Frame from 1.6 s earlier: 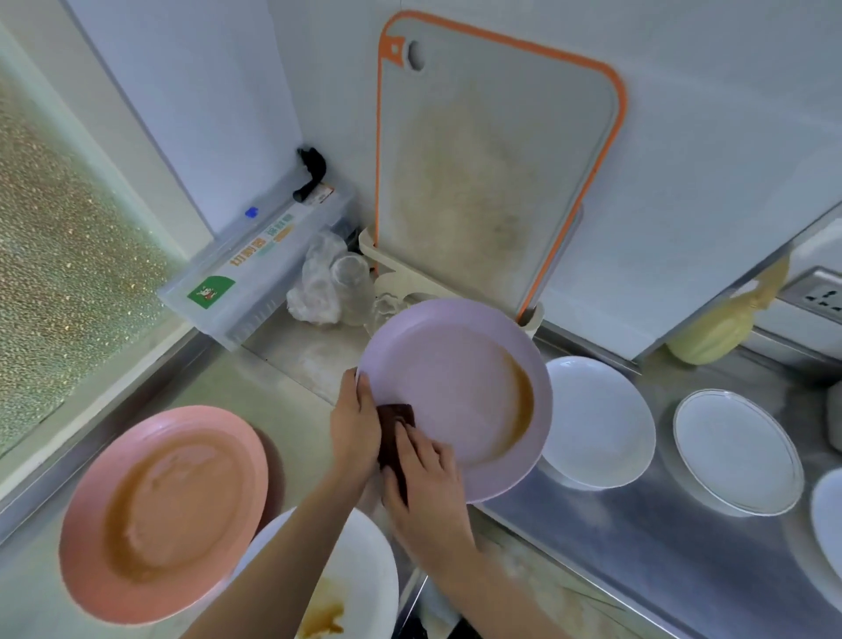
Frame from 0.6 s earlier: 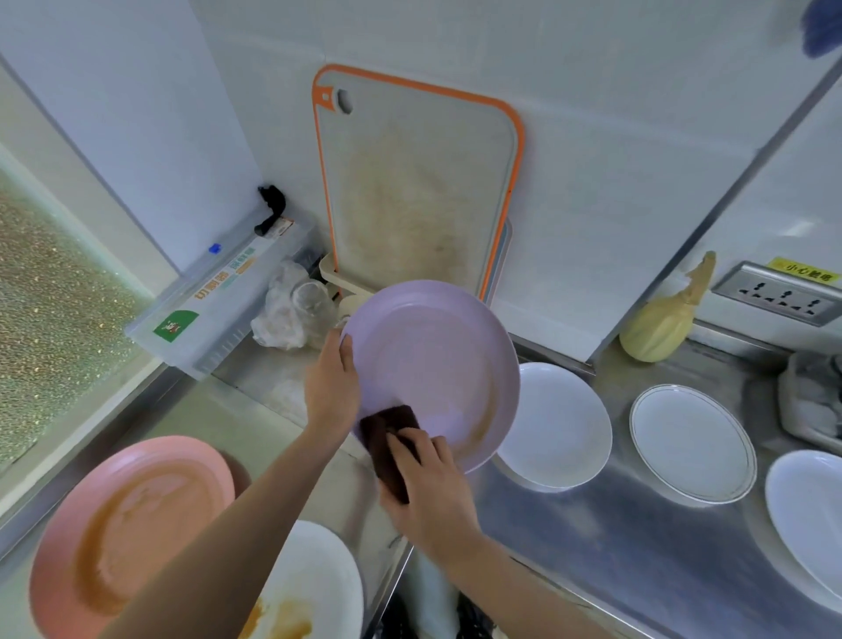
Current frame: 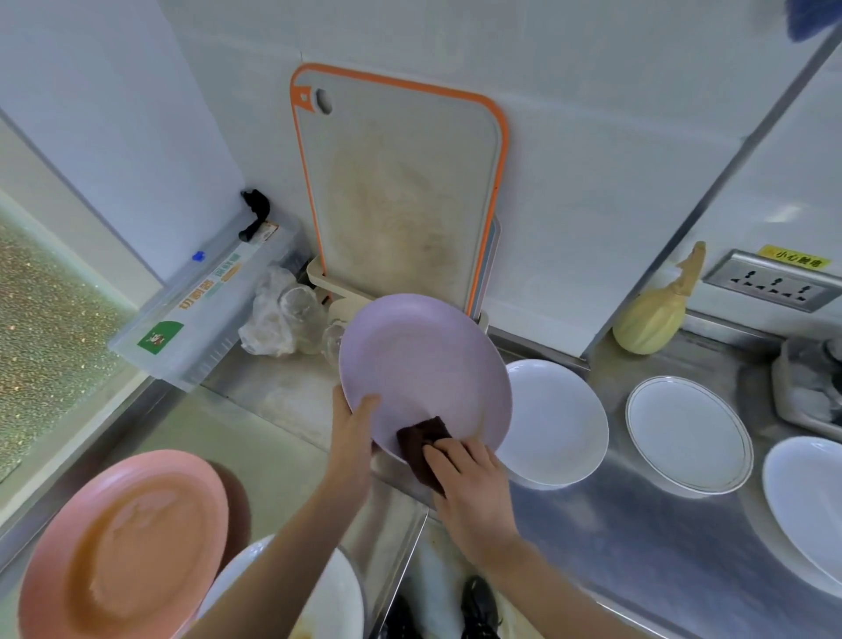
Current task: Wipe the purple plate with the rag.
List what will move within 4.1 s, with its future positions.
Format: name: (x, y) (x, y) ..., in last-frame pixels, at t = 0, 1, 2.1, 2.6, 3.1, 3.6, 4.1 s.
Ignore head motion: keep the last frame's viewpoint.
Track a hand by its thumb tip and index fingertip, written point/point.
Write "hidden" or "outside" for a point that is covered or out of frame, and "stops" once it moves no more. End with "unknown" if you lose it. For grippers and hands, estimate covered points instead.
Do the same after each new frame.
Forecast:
purple plate: (425, 381) (426, 400) (452, 403) (445, 389) (464, 425) (472, 411) (479, 418)
dark brown rag: (424, 447) (434, 469) (426, 476) (430, 458) (479, 375) (459, 374) (428, 377)
left hand: (381, 393)/(373, 372) (355, 410)/(367, 391) (406, 412)/(363, 356) (374, 384)/(365, 354) (392, 389)/(400, 354) (387, 374)/(401, 339) (397, 362)/(415, 340)
right hand: (444, 478)/(425, 447) (458, 487)/(437, 465) (458, 499)/(427, 475) (437, 488)/(427, 459) (439, 412)/(437, 380) (451, 403)/(478, 358) (414, 394)/(414, 362)

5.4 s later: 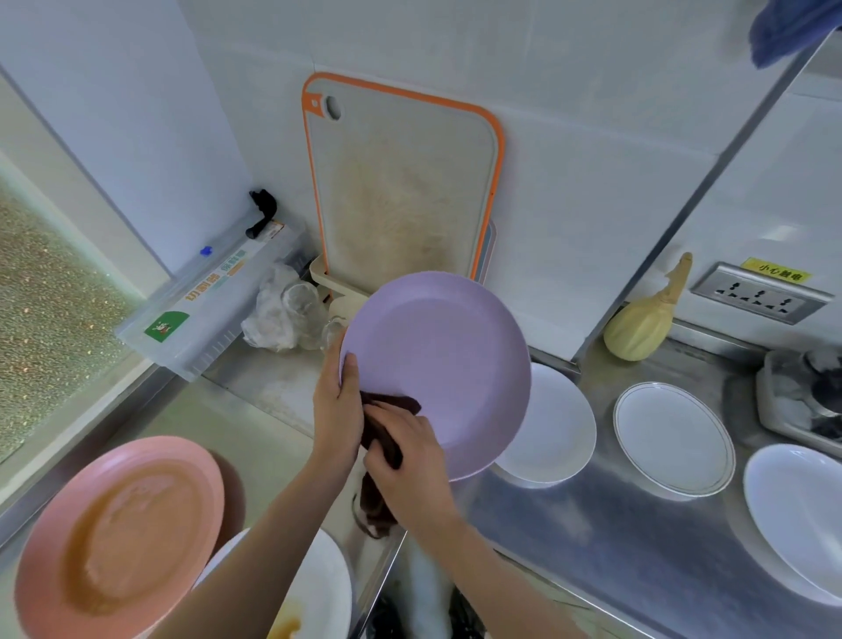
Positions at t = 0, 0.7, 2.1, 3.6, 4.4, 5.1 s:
purple plate: (435, 375) (411, 381) (412, 374) (382, 478) (399, 424) (395, 425)
dark brown rag: (382, 445) (459, 431) (430, 445) (490, 507) (444, 502) (461, 518)
left hand: (349, 351)/(351, 324) (325, 336)/(343, 319) (326, 361)/(330, 332) (298, 455)/(309, 443) (326, 430)/(326, 417) (339, 455)/(338, 426)
right hand: (375, 440)/(362, 405) (467, 450)/(450, 438) (438, 457)/(419, 457) (470, 477)/(469, 478) (450, 463)/(446, 473) (447, 473)/(459, 487)

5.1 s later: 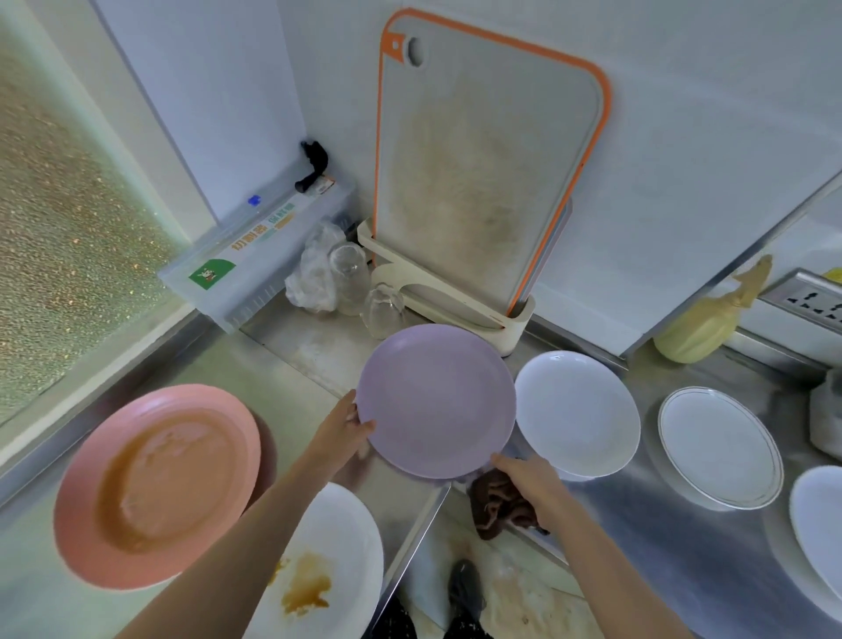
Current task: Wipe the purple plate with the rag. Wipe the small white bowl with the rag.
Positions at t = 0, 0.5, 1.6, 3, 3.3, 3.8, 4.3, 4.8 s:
purple plate: (435, 401) (464, 524) stops
dark brown rag: (499, 502) (422, 514) (330, 547) (385, 496) (475, 463) (450, 458) (528, 419) (535, 433)
small shallow white bowl: (313, 570) (313, 570) (328, 506) (410, 411) (427, 400) (462, 371) (516, 332) (485, 363)
left hand: (381, 425)/(379, 395) (274, 510)/(273, 492) (239, 485)/(249, 482) (326, 364)/(336, 359) (353, 333)/(362, 332) (391, 295)/(392, 312) (465, 350)/(442, 301) (420, 313)/(434, 290)
right hand: (488, 455)/(498, 470) (415, 480)/(421, 480) (306, 561)/(329, 507) (374, 556)/(371, 482) (470, 485)/(466, 464) (475, 480)/(438, 445) (537, 435)/(521, 403) (536, 438)/(531, 417)

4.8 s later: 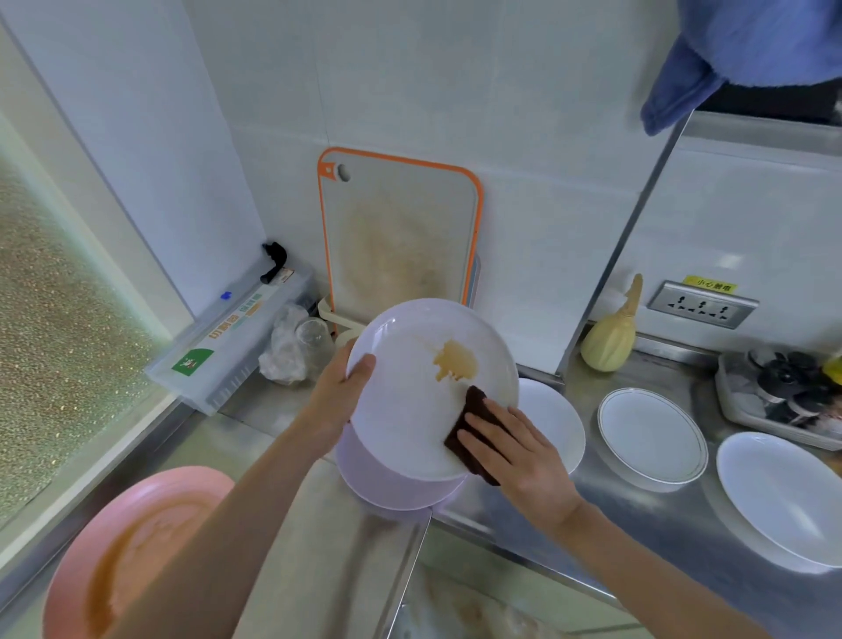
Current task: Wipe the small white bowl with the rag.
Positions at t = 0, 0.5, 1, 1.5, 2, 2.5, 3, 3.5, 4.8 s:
dark brown rag: (474, 431) (450, 438) (482, 416) (491, 398) (481, 430) (432, 438) (461, 420) (475, 418) (470, 384)
small shallow white bowl: (432, 389) (444, 378) (445, 372) (434, 369) (437, 392) (428, 378) (420, 375) (418, 386) (445, 410)
left hand: (371, 354)/(379, 336) (403, 377)/(372, 329) (415, 373)/(375, 334) (398, 380)/(376, 331) (398, 386)/(392, 333) (379, 383)/(360, 338) (393, 383)/(358, 343) (366, 378)/(361, 334) (386, 370)/(402, 347)
right hand: (476, 435)/(467, 418) (446, 445)/(432, 424) (485, 420)/(472, 405) (490, 417)/(479, 388) (488, 438)/(472, 419) (436, 453)/(421, 429) (468, 435)/(450, 417) (483, 446)/(464, 410) (455, 402)/(464, 370)

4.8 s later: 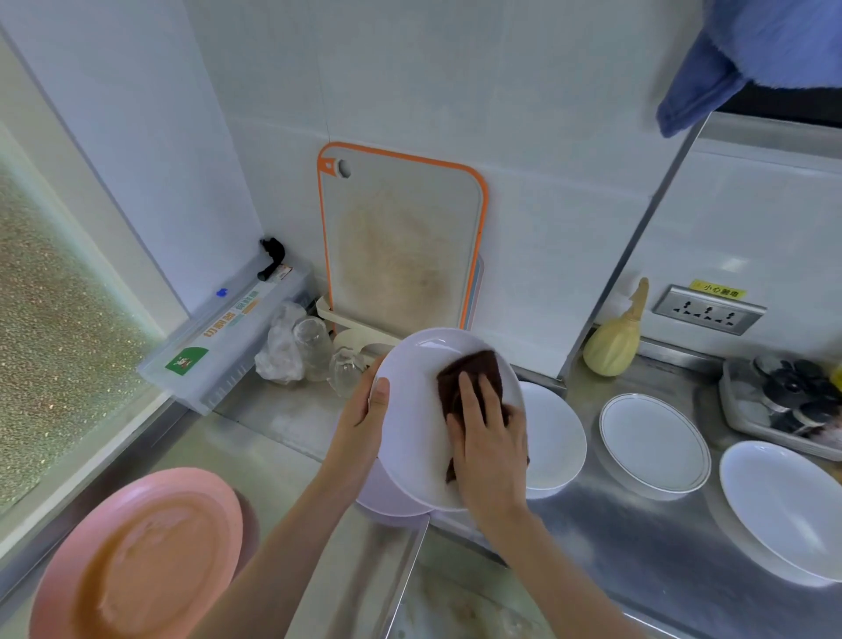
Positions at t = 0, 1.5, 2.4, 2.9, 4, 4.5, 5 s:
dark brown rag: (471, 391) (388, 491) (444, 455) (484, 470) (390, 619) (378, 613) (428, 516)
small shallow white bowl: (446, 419) (396, 444) (386, 426) (373, 452) (255, 616) (219, 608) (322, 481)
pink plate: (137, 564) (137, 564) (137, 564) (137, 564) (137, 564) (126, 576) (167, 521)
left hand: (385, 377)/(402, 353) (331, 402)/(344, 383) (329, 397)/(338, 365) (318, 421)/(327, 396) (253, 599)/(242, 566) outside (178, 611)/(158, 591)
right hand: (456, 409)/(465, 377) (372, 531)/(382, 492) (468, 485)/(439, 446) (476, 467)/(483, 424) (380, 600)/(390, 590) (375, 583)/(383, 576) (439, 485)/(457, 484)

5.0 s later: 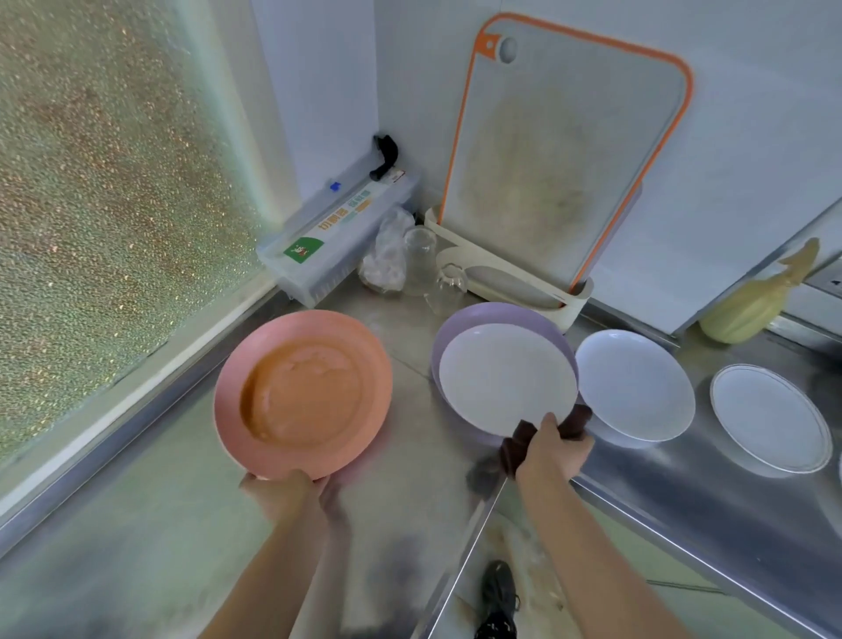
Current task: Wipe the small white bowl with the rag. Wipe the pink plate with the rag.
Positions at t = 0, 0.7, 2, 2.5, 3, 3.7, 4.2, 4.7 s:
dark brown rag: (533, 441) (544, 426) (514, 423) (567, 453) (545, 420) (549, 408) (605, 398) (610, 408)
small shallow white bowl: (507, 379) (531, 354) stops
pink plate: (304, 394) (387, 374) (561, 382) (573, 383) (602, 369) (589, 361) (619, 337) (588, 341)
left hand: (305, 475)/(287, 454) (339, 444)/(317, 408) (465, 363)/(469, 326) (489, 317)/(507, 294) (517, 352)/(516, 336) (508, 324)/(510, 310) (552, 316)/(502, 277) (496, 308)/(511, 267)
right hand: (550, 415)/(566, 418) (565, 391)/(542, 404) (501, 469)/(506, 430) (605, 475)/(577, 460) (555, 458)/(545, 424) (550, 452)/(545, 413) (608, 422)/(607, 407) (632, 420)/(615, 413)

